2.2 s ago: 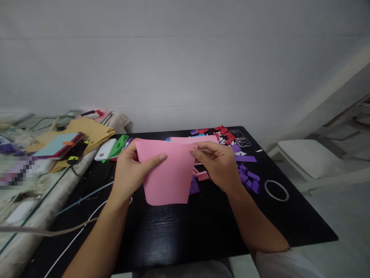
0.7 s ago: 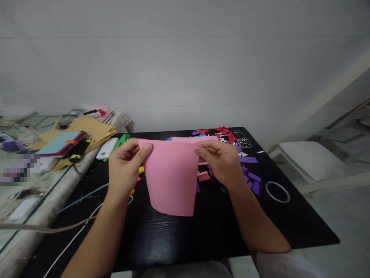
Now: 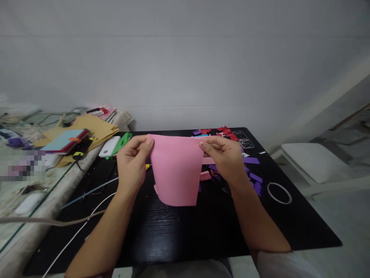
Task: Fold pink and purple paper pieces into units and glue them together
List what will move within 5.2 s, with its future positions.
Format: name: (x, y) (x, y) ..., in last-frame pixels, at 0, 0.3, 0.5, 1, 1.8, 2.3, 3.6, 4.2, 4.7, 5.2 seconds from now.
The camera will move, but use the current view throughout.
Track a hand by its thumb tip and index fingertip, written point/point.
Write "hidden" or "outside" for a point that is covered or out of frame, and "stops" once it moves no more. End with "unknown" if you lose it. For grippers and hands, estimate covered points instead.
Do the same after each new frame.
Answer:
pink paper sheet: (177, 170) (182, 166) (180, 169) (182, 196) (185, 185) (176, 166) (180, 170) (180, 171) (174, 171) (171, 164)
left hand: (152, 139)/(153, 141) (160, 141)/(160, 143) (159, 142)/(158, 143) (185, 164)/(183, 170) (178, 163)/(178, 164) (172, 150)/(167, 139) (177, 157)/(177, 149) (181, 157)/(180, 158) (172, 152)/(171, 155) (155, 141)/(154, 142)
right hand: (199, 143)/(197, 143) (204, 139)/(203, 140) (202, 141)/(202, 141) (187, 153)/(188, 158) (176, 170)/(178, 159) (191, 158)/(189, 146) (188, 152)/(184, 147) (186, 153)/(181, 151) (187, 160)/(184, 145) (196, 146)/(199, 141)

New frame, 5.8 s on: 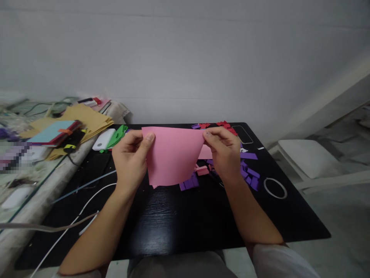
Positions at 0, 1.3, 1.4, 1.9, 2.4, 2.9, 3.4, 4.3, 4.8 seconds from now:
pink paper sheet: (173, 156) (185, 199) (186, 195) (173, 223) (175, 224) (178, 222) (183, 221) (173, 225) (176, 222)
left hand: (152, 134)/(151, 136) (180, 162)/(174, 168) (178, 162)/(174, 168) (153, 191)/(151, 200) (153, 197)/(154, 200) (170, 216)/(176, 203) (177, 216)/(180, 199) (165, 215)/(164, 198) (166, 215)/(164, 197)
right hand: (203, 132)/(202, 133) (177, 167)/(176, 171) (179, 167)/(178, 171) (221, 191)/(221, 195) (187, 198)/(182, 192) (186, 221)/(176, 207) (198, 211)/(192, 202) (173, 204)/(172, 203) (178, 195)/(180, 200)

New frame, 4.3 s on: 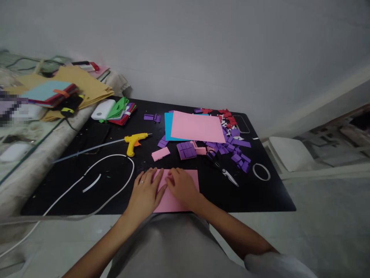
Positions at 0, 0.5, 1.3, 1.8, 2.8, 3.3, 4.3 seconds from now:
left hand: (164, 184)/(163, 170) (165, 184)/(163, 170) (164, 185)/(163, 170) (164, 183)/(163, 170) (171, 168)/(168, 173) (154, 168)/(149, 175) (157, 169)/(143, 173)
right hand: (171, 176)/(170, 175) (177, 170)/(178, 174) (198, 169)/(198, 175) (182, 168)/(184, 172) (183, 170)/(182, 173) (184, 171)/(182, 173) (163, 171)/(166, 172)

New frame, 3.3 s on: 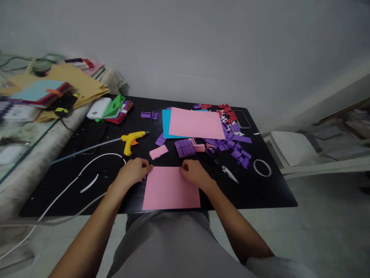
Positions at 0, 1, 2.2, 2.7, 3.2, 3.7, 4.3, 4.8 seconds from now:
pink paper sheet: (172, 187) (168, 191) (170, 191) (169, 191) (169, 192) (174, 188) (175, 189) (204, 86)
left hand: (152, 167)/(147, 174) (153, 168)/(140, 172) (155, 174)/(147, 173) (155, 180)/(148, 172) (158, 180)/(160, 171) (158, 181)/(164, 168) (165, 177)/(163, 170) (164, 101)/(158, 99)
right hand: (182, 168)/(181, 171) (161, 169)/(164, 170) (162, 169)/(165, 171) (161, 169)/(165, 170) (163, 167)/(166, 169) (197, 166)/(198, 171) (192, 117)/(194, 121) (227, 89)/(212, 94)

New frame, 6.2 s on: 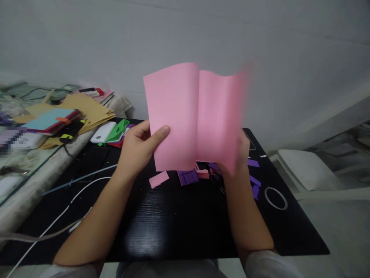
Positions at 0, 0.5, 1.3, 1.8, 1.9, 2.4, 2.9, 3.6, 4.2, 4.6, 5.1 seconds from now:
pink paper sheet: (198, 118) (192, 142) (183, 144) (186, 131) (187, 127) (186, 141) (185, 147) (173, 162) (167, 148) (175, 160) (169, 152)
left hand: (171, 128)/(171, 125) (161, 132)/(156, 126) (155, 125)/(145, 107) (156, 124)/(145, 111) (154, 123)/(151, 118) (167, 136)/(161, 121) (165, 133)/(165, 131) (165, 134)/(165, 139) (157, 127)/(156, 132) (174, 141)/(174, 142) (158, 129)/(156, 132)

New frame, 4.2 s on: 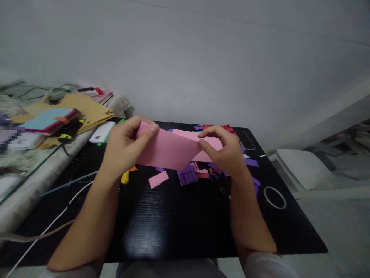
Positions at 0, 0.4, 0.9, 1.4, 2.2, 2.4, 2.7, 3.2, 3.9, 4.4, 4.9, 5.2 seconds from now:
pink paper sheet: (168, 148) (175, 160) (169, 152) (171, 158) (162, 141) (161, 136) (166, 143) (186, 143) (195, 140) (180, 167) (180, 167) (192, 198)
left hand: (157, 127)/(156, 132) (175, 141)/(175, 142) (158, 129)/(156, 132) (166, 137)/(165, 138) (137, 117)/(136, 118) (134, 113)/(134, 115) (146, 116)/(145, 120) (167, 134)/(166, 130) (169, 139)/(170, 134) (180, 145)/(185, 139) (189, 160)/(196, 141) (179, 155)/(173, 163)
right hand: (201, 142)/(200, 140) (183, 149)/(186, 143) (189, 147)/(194, 137) (185, 150)/(188, 146) (203, 137)/(208, 130) (205, 127)/(208, 126) (196, 129)/(196, 126) (211, 124)/(212, 122) (219, 120)/(225, 119) (194, 140)/(199, 137) (189, 146)/(192, 148) (193, 155)/(194, 152)

